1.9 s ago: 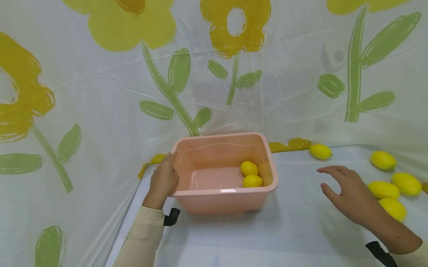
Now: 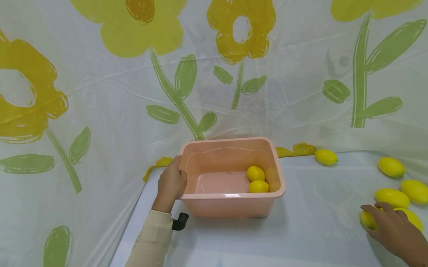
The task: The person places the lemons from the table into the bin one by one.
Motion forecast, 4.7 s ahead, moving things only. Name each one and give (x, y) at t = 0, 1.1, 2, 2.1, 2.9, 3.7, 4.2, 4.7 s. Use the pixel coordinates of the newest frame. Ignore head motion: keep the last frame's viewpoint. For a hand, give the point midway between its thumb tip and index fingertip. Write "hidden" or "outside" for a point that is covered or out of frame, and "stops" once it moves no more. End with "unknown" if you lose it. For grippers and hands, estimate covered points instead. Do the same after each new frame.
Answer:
yellow lemon: (372, 219) (358, 208) (325, 189) (323, 187) (286, 167) (254, 158) (244, 163) (240, 173)
right hand: (366, 225) (350, 213) (317, 190) (315, 189) (279, 169) (247, 160) (236, 166) (234, 178)

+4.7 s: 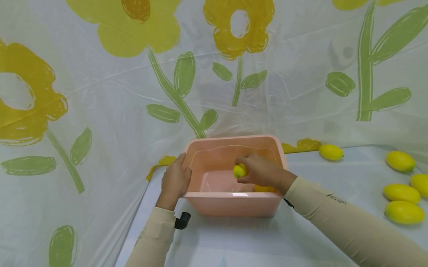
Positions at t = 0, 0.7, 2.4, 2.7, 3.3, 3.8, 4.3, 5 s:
yellow lemon: (241, 171) (246, 182) hidden hidden (231, 179) stops
right hand: (235, 176) (241, 186) unknown

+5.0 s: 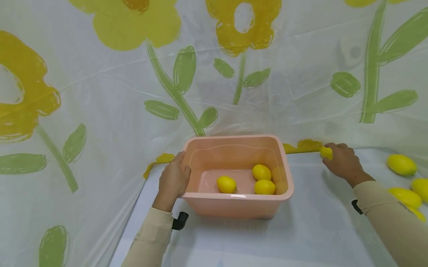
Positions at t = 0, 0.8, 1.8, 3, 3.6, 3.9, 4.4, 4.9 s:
yellow lemon: (330, 153) (328, 151) (328, 161) (328, 163) (323, 159) (319, 156) (312, 154) (301, 154)
right hand: (324, 153) (327, 154) (325, 161) (322, 163) (317, 158) (312, 155) (306, 153) (295, 152)

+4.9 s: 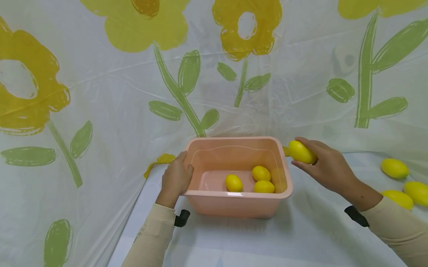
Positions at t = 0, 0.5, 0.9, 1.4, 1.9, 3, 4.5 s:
yellow lemon: (301, 152) (288, 148) (275, 152) (265, 159) (259, 161) (261, 173) (260, 176)
right hand: (294, 152) (282, 149) (268, 154) (257, 160) (251, 163) (256, 178) (258, 182)

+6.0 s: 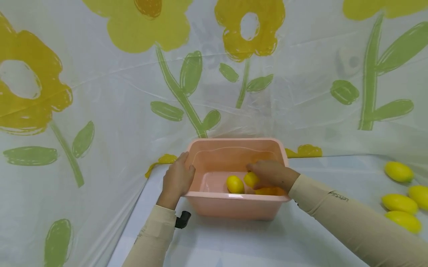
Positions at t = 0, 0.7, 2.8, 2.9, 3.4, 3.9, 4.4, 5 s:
yellow lemon: (253, 179) (248, 183) hidden (248, 188) stops

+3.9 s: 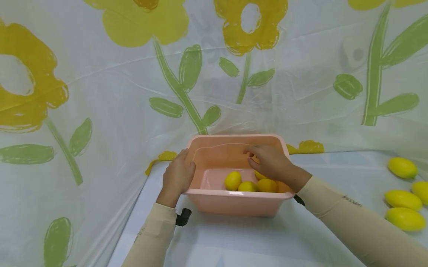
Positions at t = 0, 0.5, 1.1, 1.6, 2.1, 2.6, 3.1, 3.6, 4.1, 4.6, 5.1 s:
yellow lemon: (405, 219) (405, 219) (405, 219) (405, 219) (405, 219) (405, 219) (402, 216) (402, 215) (401, 214) (394, 206) (368, 187)
right hand: (245, 160) (265, 163) (298, 177) (342, 184) (372, 199) (384, 210) (394, 214) (396, 214) (395, 217) (384, 206) (356, 185)

